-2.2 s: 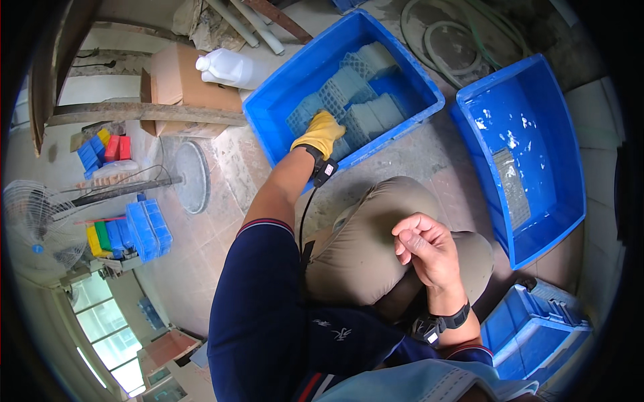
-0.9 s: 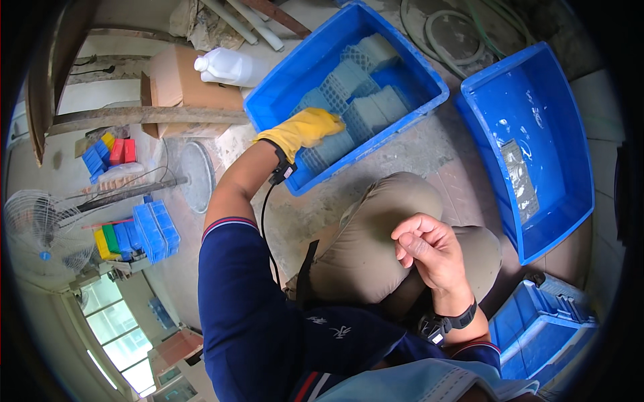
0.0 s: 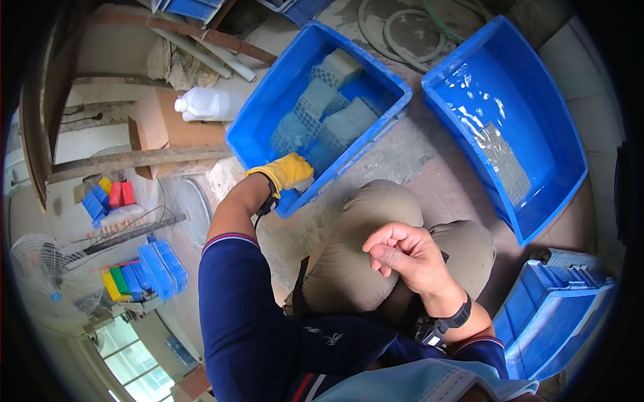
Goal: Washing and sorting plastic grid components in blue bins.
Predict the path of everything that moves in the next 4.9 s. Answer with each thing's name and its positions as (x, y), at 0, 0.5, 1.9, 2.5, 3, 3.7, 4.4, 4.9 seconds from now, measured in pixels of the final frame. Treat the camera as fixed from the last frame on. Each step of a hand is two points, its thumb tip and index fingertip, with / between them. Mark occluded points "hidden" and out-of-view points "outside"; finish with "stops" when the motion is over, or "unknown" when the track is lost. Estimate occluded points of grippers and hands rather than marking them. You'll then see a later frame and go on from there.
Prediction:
stack of gray plastic grids: (302, 181) (281, 107) (302, 101) (329, 79) (489, 80) (468, 107) stops
left hand: (296, 178)/(304, 174) (284, 125)/(263, 105) (302, 102)/(289, 90) (324, 79)/(315, 65) (489, 84)/(484, 71) (472, 83)/(457, 64) (281, 121)/(277, 107) (311, 109)/(333, 94)
right hand: (375, 249)/(366, 249) (377, 244)/(367, 243) (392, 265)/(382, 263) (388, 270)/(374, 268) (405, 280)/(389, 277) (418, 279)/(406, 275) (406, 241)/(396, 240) (395, 238)/(386, 236)

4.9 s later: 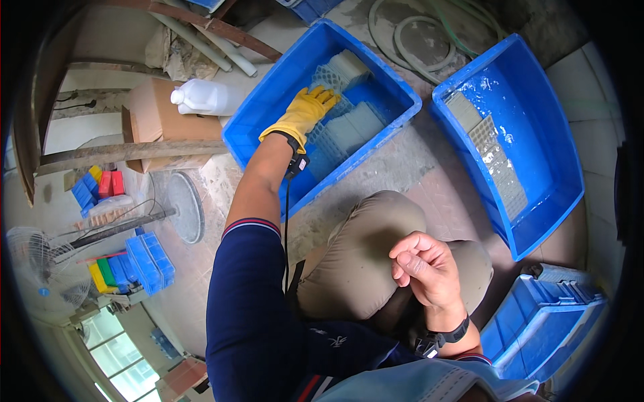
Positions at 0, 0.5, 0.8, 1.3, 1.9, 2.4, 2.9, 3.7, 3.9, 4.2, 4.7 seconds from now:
small stack of gray plastic grids: (313, 134) (296, 141) (285, 152) (292, 152) (290, 151) (282, 153) (274, 162) (284, 173) (286, 175) (294, 191) (293, 186)
left hand: (313, 111)/(337, 97) (285, 133)/(305, 118) (273, 145)/(282, 143) (280, 147)/(292, 142) (284, 149)/(295, 143) (270, 149)/(282, 143) (262, 156)/(276, 146) (281, 164)/(271, 154) (285, 171)/(278, 160) (304, 188)/(292, 178) (295, 145)/(284, 147)
right hand: (403, 255)/(393, 253) (403, 254)/(394, 253) (401, 253)/(392, 252) (398, 266)/(390, 262) (399, 270)/(392, 266) (398, 276)/(390, 272) (392, 271)/(385, 266) (392, 268)/(385, 265) (395, 271)/(386, 267) (393, 274)/(387, 271) (396, 277)/(389, 273)

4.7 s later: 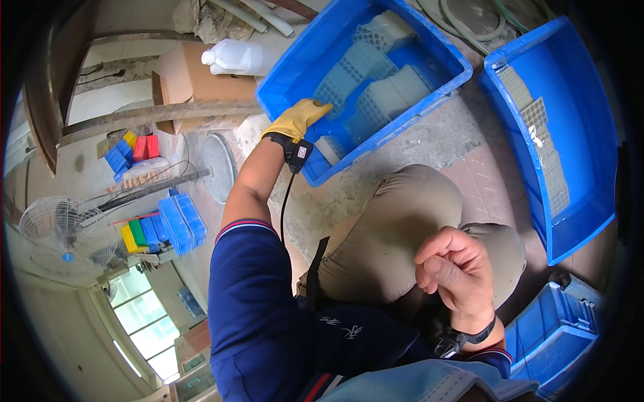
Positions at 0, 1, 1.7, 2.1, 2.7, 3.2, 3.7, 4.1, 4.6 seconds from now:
small stack of gray plastic grids: (329, 150) (333, 151) (299, 66) (329, 57) (357, 64) (484, 39) (551, 164) (557, 183) (557, 183)
left hand: (331, 107)/(320, 109) (332, 145)/(340, 138) (293, 57)/(284, 35) (324, 45)/(317, 22) (363, 50)/(363, 30) (508, 36)/(507, 13) (577, 178)/(581, 166) (580, 131)/(580, 117) (332, 69)/(335, 65)
right hand: (429, 264)/(421, 258) (440, 258)/(431, 254) (437, 272)/(428, 269) (436, 298)/(425, 294) (437, 313)/(418, 307) (463, 300)/(444, 296) (487, 293)/(476, 284) (491, 275)/(478, 264) (516, 214)/(507, 205)

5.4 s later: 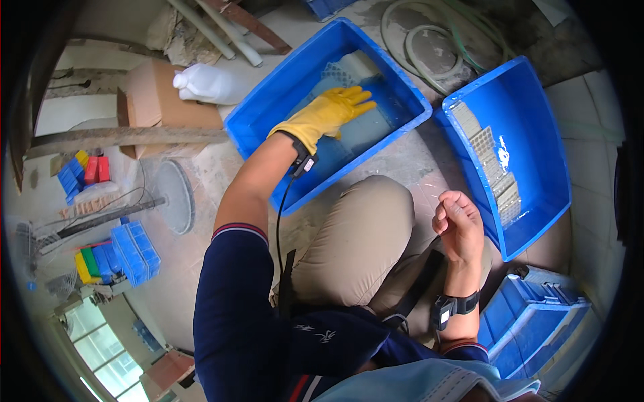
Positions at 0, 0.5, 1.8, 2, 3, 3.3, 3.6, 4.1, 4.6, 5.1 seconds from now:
thick stack of gray plastic grids: (364, 128) (366, 136) (353, 144) (356, 140) (251, 91) (272, 95) (277, 101) (284, 102) (298, 101) (390, 82)
left hand: (341, 128)/(371, 100) (349, 139)/(388, 124) (344, 142)/(364, 133) (346, 140)/(364, 129) (245, 116)/(242, 106) (263, 116)/(258, 104) (274, 120)/(267, 106) (280, 123)/(274, 107) (298, 120)/(291, 98) (397, 90)/(388, 75)
right hand: (450, 200)/(443, 198) (455, 214)/(448, 209) (441, 221)/(434, 219) (446, 223)/(439, 221) (456, 218)/(447, 215) unknown

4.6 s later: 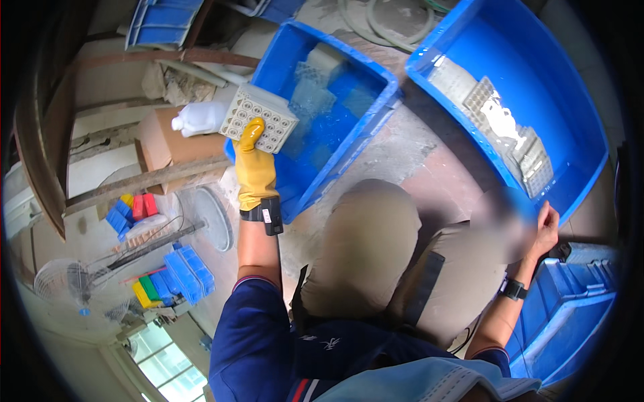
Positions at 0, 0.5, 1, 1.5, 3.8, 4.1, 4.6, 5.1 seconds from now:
thick stack of gray plastic grids: (259, 119) (324, 70) (526, 98) (534, 109) stops
loose stack of gray plastic grids: (311, 103) hidden hidden hidden (296, 132) (304, 134) (287, 157) (287, 151)
left hand: (263, 136)/(250, 119) (328, 77)/(323, 63) (544, 111)/(542, 97) (532, 88)/(508, 58) (303, 115)/(306, 114) (304, 122)/(310, 119) (279, 141)/(294, 135) (275, 141)/(289, 119)
right hand: (544, 202)/(545, 206) (534, 197)/(532, 206) (525, 193)/(524, 204) (524, 192)/(523, 203) (547, 199)/(544, 205) stops

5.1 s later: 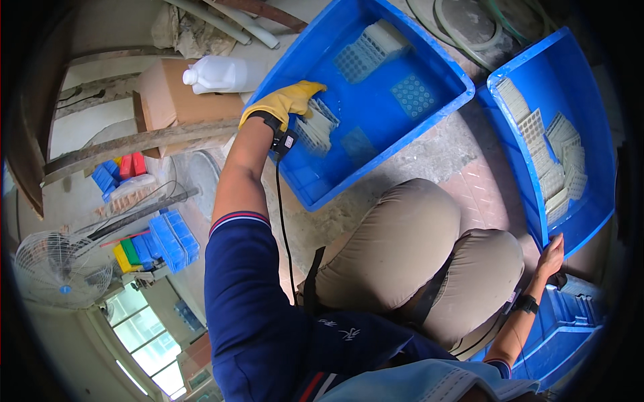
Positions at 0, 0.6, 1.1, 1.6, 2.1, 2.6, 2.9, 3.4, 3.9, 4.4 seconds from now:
loose stack of gray plastic grids: (316, 126) (321, 142) (315, 150) (315, 150) (315, 147) (320, 145) (318, 147) (316, 150) (274, 58) (337, 70)
left hand: (305, 113)/(325, 91) (301, 148)/(326, 129) (299, 148)/(327, 135) (304, 144)/(334, 136) (299, 139)/(334, 131) (303, 139)/(331, 127) (309, 146)/(325, 135) (307, 148)/(320, 138) (296, 90)/(262, 53) (349, 92)/(323, 64)

